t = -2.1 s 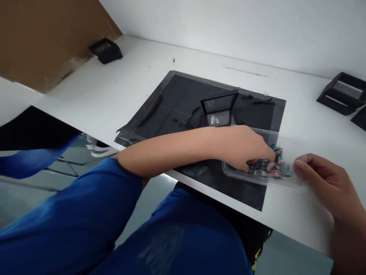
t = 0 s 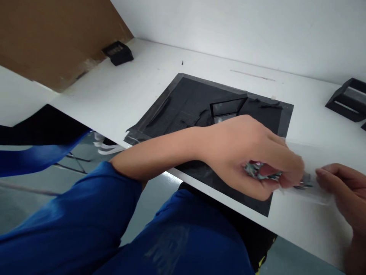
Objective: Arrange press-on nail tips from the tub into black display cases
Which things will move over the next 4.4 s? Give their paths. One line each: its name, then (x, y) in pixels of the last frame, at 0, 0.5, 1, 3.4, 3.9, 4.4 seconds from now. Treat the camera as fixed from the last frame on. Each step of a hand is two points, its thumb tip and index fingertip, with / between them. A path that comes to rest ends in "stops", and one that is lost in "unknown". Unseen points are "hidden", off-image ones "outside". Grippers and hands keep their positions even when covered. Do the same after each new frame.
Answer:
clear plastic tub of nail tips: (297, 176) (305, 133) (305, 133) (305, 133) (283, 180) (260, 175)
pale silvery nail tip: hidden (238, 160) (248, 177) (228, 122) stops
left hand: (269, 178)/(276, 192) (223, 147)/(218, 157) (223, 162)/(234, 174) unknown

